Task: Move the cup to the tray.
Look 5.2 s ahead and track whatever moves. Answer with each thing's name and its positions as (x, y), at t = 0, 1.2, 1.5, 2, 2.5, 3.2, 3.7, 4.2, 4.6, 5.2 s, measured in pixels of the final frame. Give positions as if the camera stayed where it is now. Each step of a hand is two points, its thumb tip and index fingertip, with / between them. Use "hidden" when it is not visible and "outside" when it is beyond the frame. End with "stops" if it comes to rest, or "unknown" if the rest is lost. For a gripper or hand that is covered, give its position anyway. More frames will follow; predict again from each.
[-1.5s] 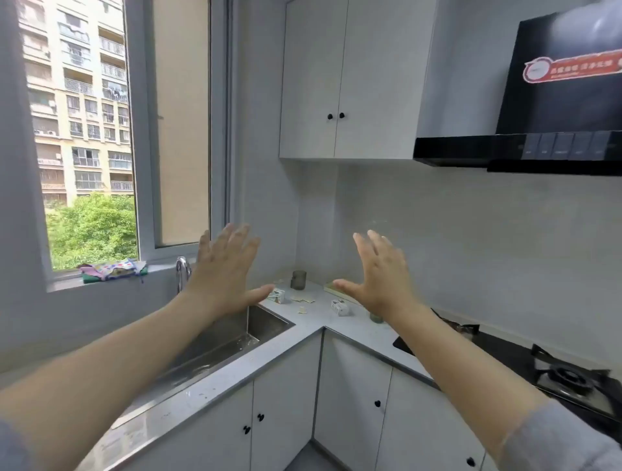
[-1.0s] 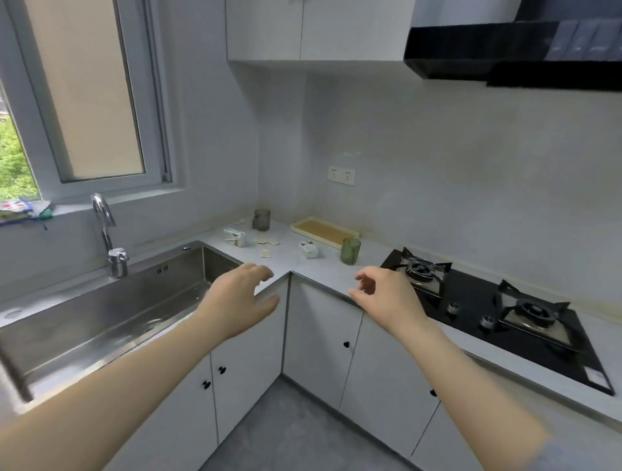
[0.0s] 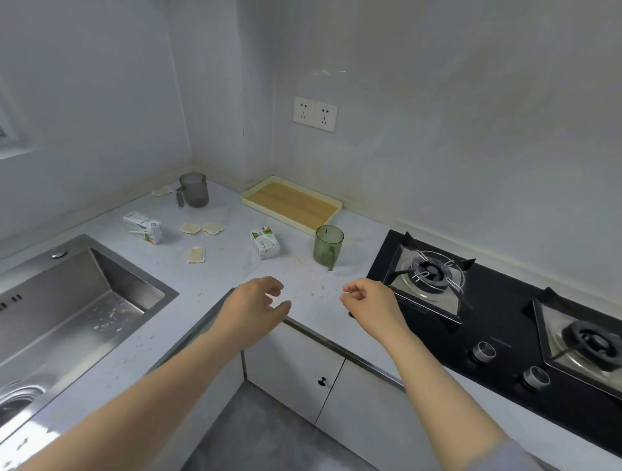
green translucent cup: (328, 246) (328, 245) (318, 227) (259, 197) (240, 190) (247, 189) (247, 203) (237, 202) stops
gray translucent cup: (194, 190) (194, 190) (194, 190) (194, 190) (194, 190) (202, 192) (207, 197) (202, 194) stops
white and green milk carton: (265, 243) (265, 243) (265, 243) (265, 243) (265, 243) (265, 243) (265, 243) (265, 243) (265, 243) (223, 233)
left hand: (288, 298)/(283, 284) (294, 234)/(291, 233) (285, 224)/(282, 223) (217, 199)/(210, 197) (189, 189)/(172, 188) (202, 191)/(201, 198) (204, 198)/(201, 204) (196, 195)/(189, 201) (186, 204)/(172, 201) (164, 220)/(121, 216)
right hand: (344, 294)/(343, 288) (327, 250)/(326, 253) (320, 227)/(318, 233) (261, 195)/(261, 204) (240, 190)/(242, 198) (247, 190)/(248, 197) (248, 206)/(250, 212) (244, 215)/(249, 210) (250, 242)/(264, 223) (213, 231)/(228, 213)

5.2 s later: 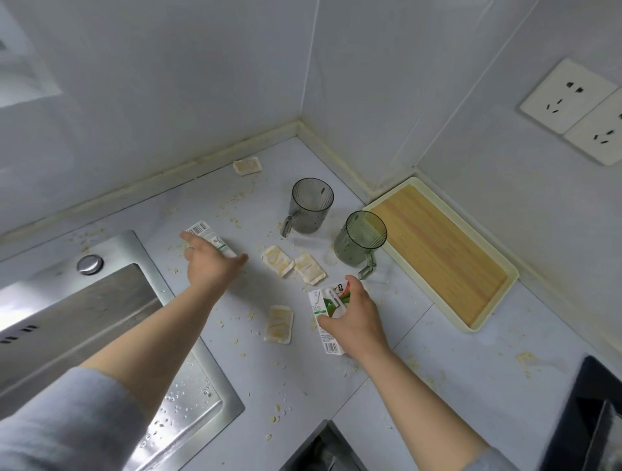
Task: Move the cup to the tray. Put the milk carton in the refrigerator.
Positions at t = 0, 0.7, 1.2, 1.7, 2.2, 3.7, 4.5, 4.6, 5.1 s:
white and green milk carton: (332, 317) (409, 370) outside outside hidden hidden hidden hidden hidden
white and green milk carton: (211, 243) (304, 292) outside outside hidden hidden hidden hidden hidden
left hand: (245, 254)/(183, 231) (311, 306)/(302, 286) outside outside unknown
right hand: (319, 316)/(348, 273) (395, 357)/(434, 323) outside outside unknown

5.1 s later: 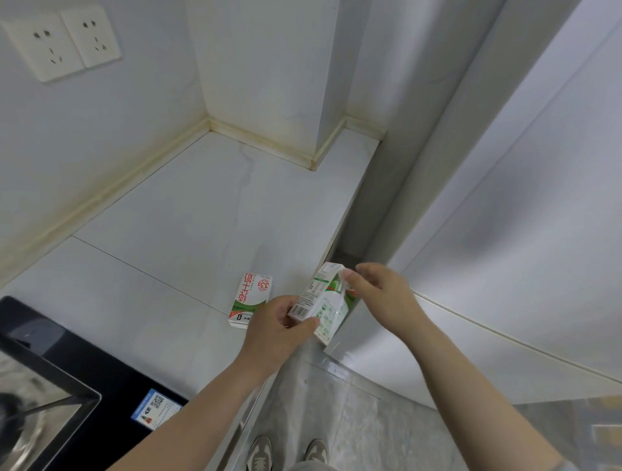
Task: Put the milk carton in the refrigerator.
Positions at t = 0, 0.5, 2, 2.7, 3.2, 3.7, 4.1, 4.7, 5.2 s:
white and green milk carton: (325, 302) (308, 290) (286, 285) (323, 302) (356, 313) (508, 311) outside outside outside
white and green milk carton: (250, 299) (250, 299) (250, 299) (251, 297) (270, 287) (438, 281) (605, 258) outside (620, 165)
white upper refrigerator door: (535, 214) (550, 186) hidden hidden hidden outside stops
left hand: (317, 320)/(314, 303) (297, 303)/(297, 290) (248, 291)/(239, 288) (266, 319)/(234, 310) (276, 289)/(260, 263) (423, 261)/(418, 224) (587, 241)/(578, 215) (621, 173)/outside (611, 160)/(614, 144)
right hand: (342, 271)/(351, 274) (415, 212)/(421, 217) (294, 273)/(290, 281) (329, 291)/(328, 296) (363, 301)/(362, 305) (511, 299)/(509, 297) outside outside outside

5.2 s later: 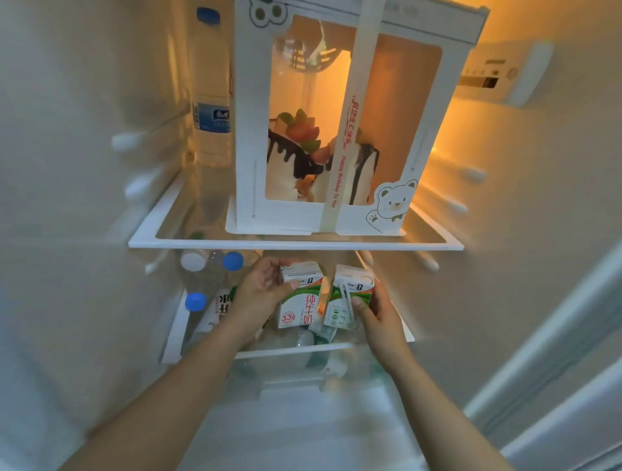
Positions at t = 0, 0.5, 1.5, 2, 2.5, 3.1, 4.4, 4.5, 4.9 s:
white and green milk carton: (348, 297) (349, 297) (331, 273) stops
white and green milk carton: (299, 294) (299, 294) (298, 274) stops
white upper refrigerator door: (588, 442) (588, 442) (588, 442) (588, 442) (588, 442) (588, 442) outside outside hidden
left hand: (296, 285)/(292, 266) (292, 311)/(280, 301) (290, 283)/(279, 282) (292, 322)/(286, 309) (304, 447)/(307, 418) outside outside outside outside
right hand: (354, 300)/(356, 277) (341, 327)/(356, 304) (329, 299)/(338, 291) (335, 333)/(343, 319) (408, 458)/(408, 426) outside outside outside unknown

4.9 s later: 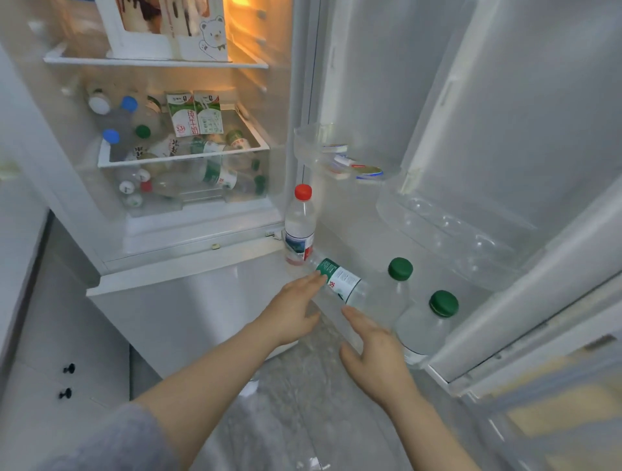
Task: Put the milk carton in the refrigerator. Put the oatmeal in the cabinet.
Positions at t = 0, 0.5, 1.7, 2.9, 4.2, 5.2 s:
white upper refrigerator door: (452, 165) (400, 211) (168, 149) (116, 73) outside hidden
left hand: (316, 311)/(322, 272) (238, 324)/(232, 296) outside/(51, 329) (38, 178)/(5, 182) outside unknown
right hand: (343, 343)/(341, 305) (273, 393)/(259, 374) (130, 369)/(137, 347) (97, 199)/(94, 206) outside unknown

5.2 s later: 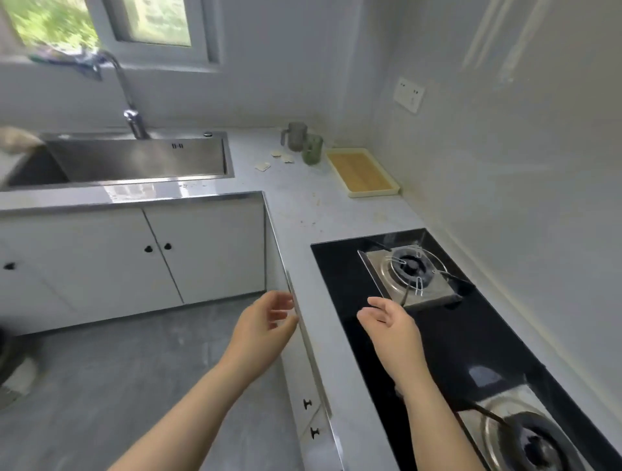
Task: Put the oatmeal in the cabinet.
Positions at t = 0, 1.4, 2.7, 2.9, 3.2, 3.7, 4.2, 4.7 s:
clear bag of oatmeal: (16, 140) (16, 140) (16, 140) (16, 140) (16, 140) (10, 136) (11, 134) (9, 117)
left hand: (294, 316)/(297, 300) (27, 173)/(22, 164) outside outside outside outside outside outside
right hand: (362, 312)/(366, 296) (85, 152)/(86, 147) outside outside outside/(4, 115) outside/(9, 125) (5, 134)/(12, 123) outside/(7, 106)

